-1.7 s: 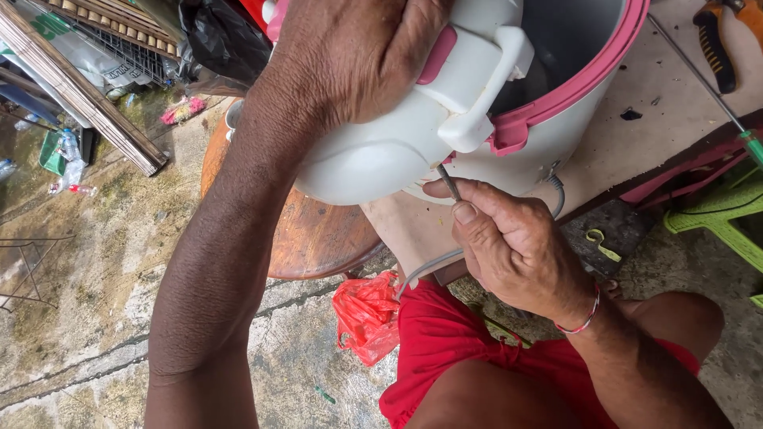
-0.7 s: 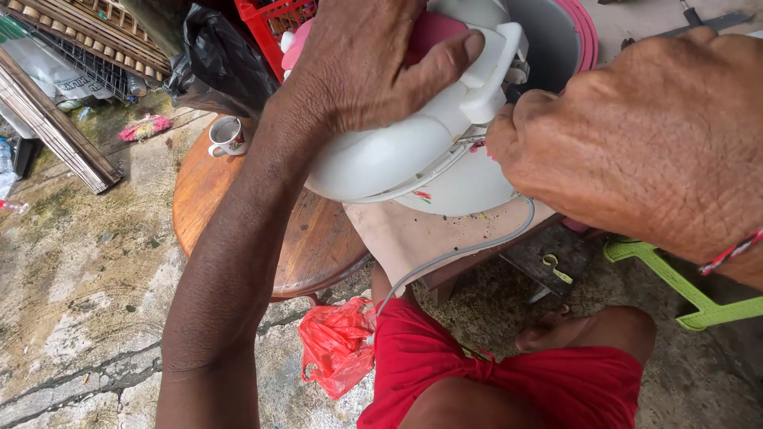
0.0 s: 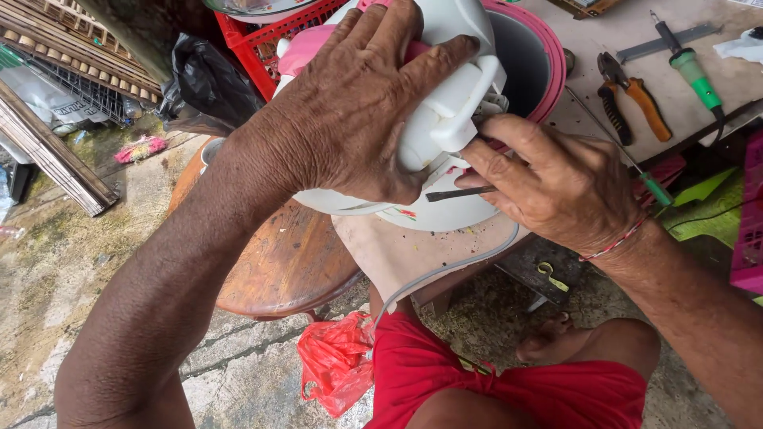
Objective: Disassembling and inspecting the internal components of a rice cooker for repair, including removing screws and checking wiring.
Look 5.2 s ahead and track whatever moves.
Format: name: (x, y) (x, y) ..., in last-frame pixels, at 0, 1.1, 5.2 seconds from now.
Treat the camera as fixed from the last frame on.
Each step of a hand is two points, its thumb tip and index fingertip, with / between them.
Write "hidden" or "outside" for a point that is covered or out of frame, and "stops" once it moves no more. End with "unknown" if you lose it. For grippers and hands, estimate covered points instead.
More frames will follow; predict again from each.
white lid cover with pink handle: (411, 89) (400, 78) outside
inner lid with grey metal plate and wires: (399, 197) (413, 167) (393, 59)
black-handled flat screwdriver: (471, 191) (506, 195) outside
left hand: (436, 187)/(474, 43) (342, 163)/(329, 69) outside
right hand: (470, 171)/(464, 140) (508, 140)/(485, 146) (307, 37)/outside

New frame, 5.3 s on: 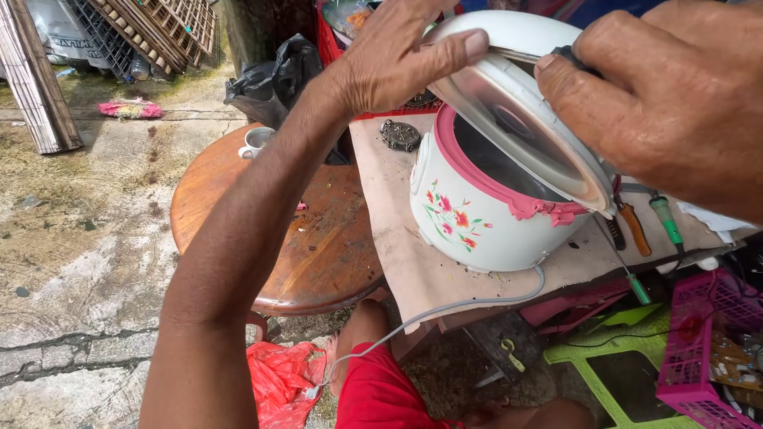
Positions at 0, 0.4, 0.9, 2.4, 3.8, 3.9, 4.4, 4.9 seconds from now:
white lid cover with pink handle: (525, 33) (529, 92) (513, 133) (394, 132) (256, 237) (257, 228) (296, 230) (296, 230)
inner lid with grey metal plate and wires: (519, 125) (516, 124) (477, 205) (540, 225) (494, 151) (494, 151) (481, 148) (496, 118)
black-handled flat screwdriver: (560, 55) (512, 45) (685, 124) (464, 33) (245, 225) (209, 221) (632, 298) (596, 270)
left hand: (479, 32)/(469, 2) (572, 115)/(481, 84) (454, 162)/(414, 142) (423, 202)/(411, 179) (439, 247)/(401, 196) (507, 252)/(470, 196) (410, 182)/(429, 164) (435, 131)/(429, 109)
right hand: (572, 99)/(552, 51) (577, 67)/(554, 51) (657, 137)/(657, 117) (500, 51)/(533, 70) (265, 238)/(258, 221) (234, 240)/(239, 226) (600, 323)/(594, 309) (593, 295)/(600, 270)

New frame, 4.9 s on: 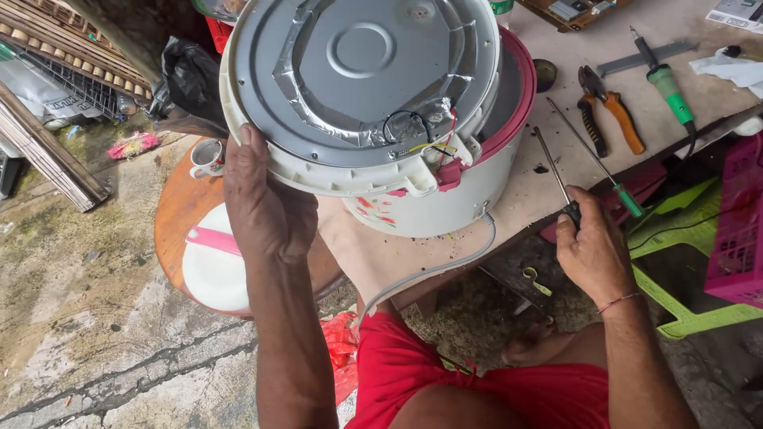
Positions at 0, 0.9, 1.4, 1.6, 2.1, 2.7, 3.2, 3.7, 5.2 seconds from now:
inner lid with grey metal plate and wires: (361, 66) (405, 56) (402, 72) (389, 75) (387, 77) (370, 75) stops
black-handled flat screwdriver: (563, 191) (494, 193) stops
left hand: (249, 131)/(250, 100) (273, 66)/(299, 64) (286, 80)/(315, 84) (278, 85)/(307, 91) (290, 105)/(312, 91) (411, 142)/(416, 136) (431, 177)/(415, 150) (421, 172)/(418, 161) (371, 167)/(374, 140)
right hand: (563, 220)/(569, 188) (543, 166)/(538, 145) (466, 157)/(458, 147) (452, 150)/(445, 143) (434, 145)/(428, 142) (440, 125)/(433, 128) (454, 144)/(452, 145) (444, 152)/(435, 152) (440, 130)/(424, 135)

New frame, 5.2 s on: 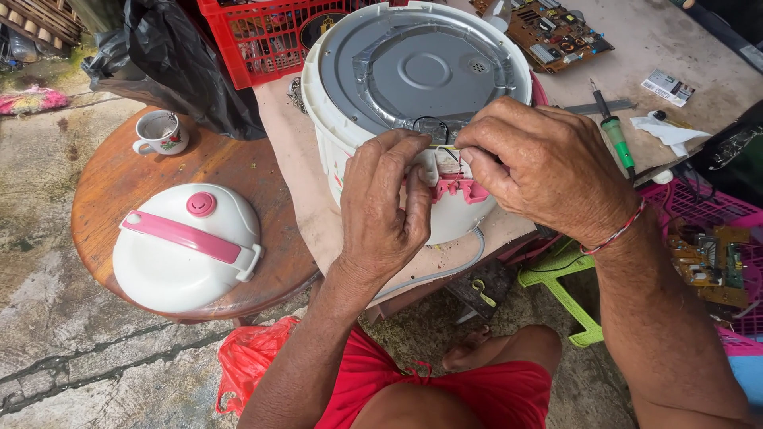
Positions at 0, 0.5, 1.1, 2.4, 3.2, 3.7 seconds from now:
left hand: (414, 170)/(425, 144) (439, 161)/(453, 142) (438, 194)/(443, 178) (457, 198)/(450, 171) (461, 194)/(455, 178) (340, 103)/(295, 75)
right hand: (480, 144)/(465, 146) (471, 141)/(463, 146) (469, 186)/(458, 172) (479, 198)/(489, 193) (481, 197)/(496, 186) (567, 104)/(587, 59)

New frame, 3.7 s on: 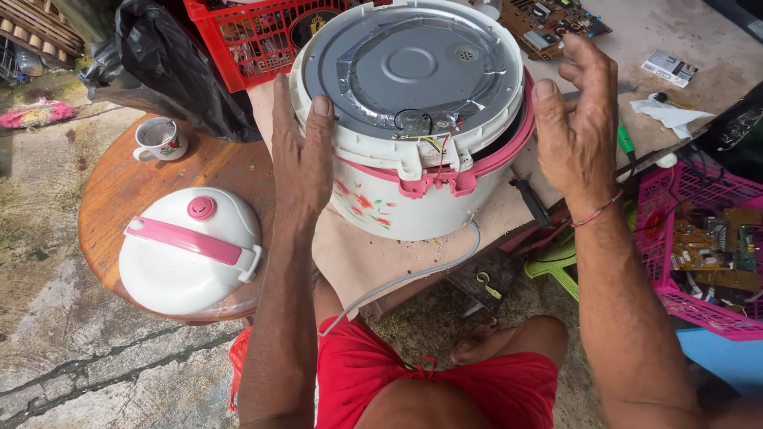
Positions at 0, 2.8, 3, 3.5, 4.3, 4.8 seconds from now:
inner lid with grey metal plate and wires: (408, 74) (521, 38) (507, 37) (475, 39) (447, 42) (479, 46)
left hand: (318, 101)/(276, 75) (349, 104)/(301, 27) (341, 119)/(256, 24) (326, 94)/(224, 8) (286, 67)/outside (383, 129)/(268, 73)
right hand: (547, 90)/(569, 42) (629, 85)/(658, 35) (600, 80)/outside (597, 85)/outside (539, 110)/(597, 37) (521, 141)/(600, 70)

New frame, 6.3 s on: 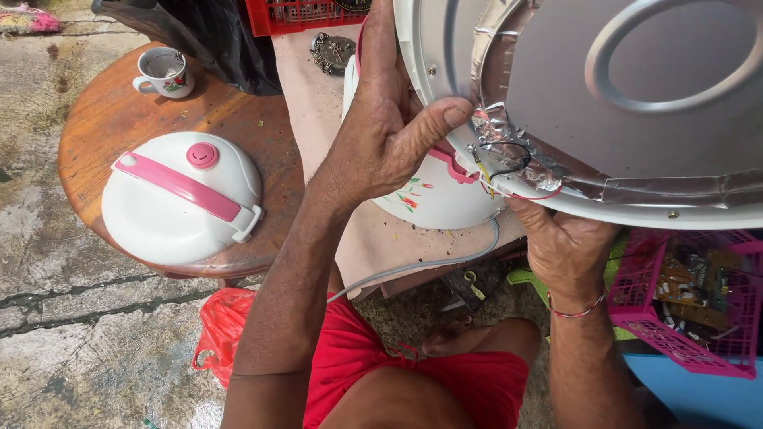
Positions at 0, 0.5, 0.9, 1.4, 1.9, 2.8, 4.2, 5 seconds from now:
inner lid with grey metal plate and wires: (644, 66) (633, 93) (639, 84) (631, 60) (621, 53) (588, 51) (498, 12) (559, 41)
left hand: (461, 102)/outside (475, 115)/outside (480, 139)/(395, 7) (463, 130)/(383, 17) (460, 126)/(382, 27) (454, 132)/(411, 88) (408, 128)/(338, 70) (465, 112)/(412, 50)
right hand: (503, 182)/(527, 156) (519, 190)/(542, 162) (514, 191)/(541, 154) (519, 187)/(542, 148) (515, 192)/(519, 161) (514, 185)/(513, 163) (613, 112)/(591, 107) (607, 128)/(601, 127)

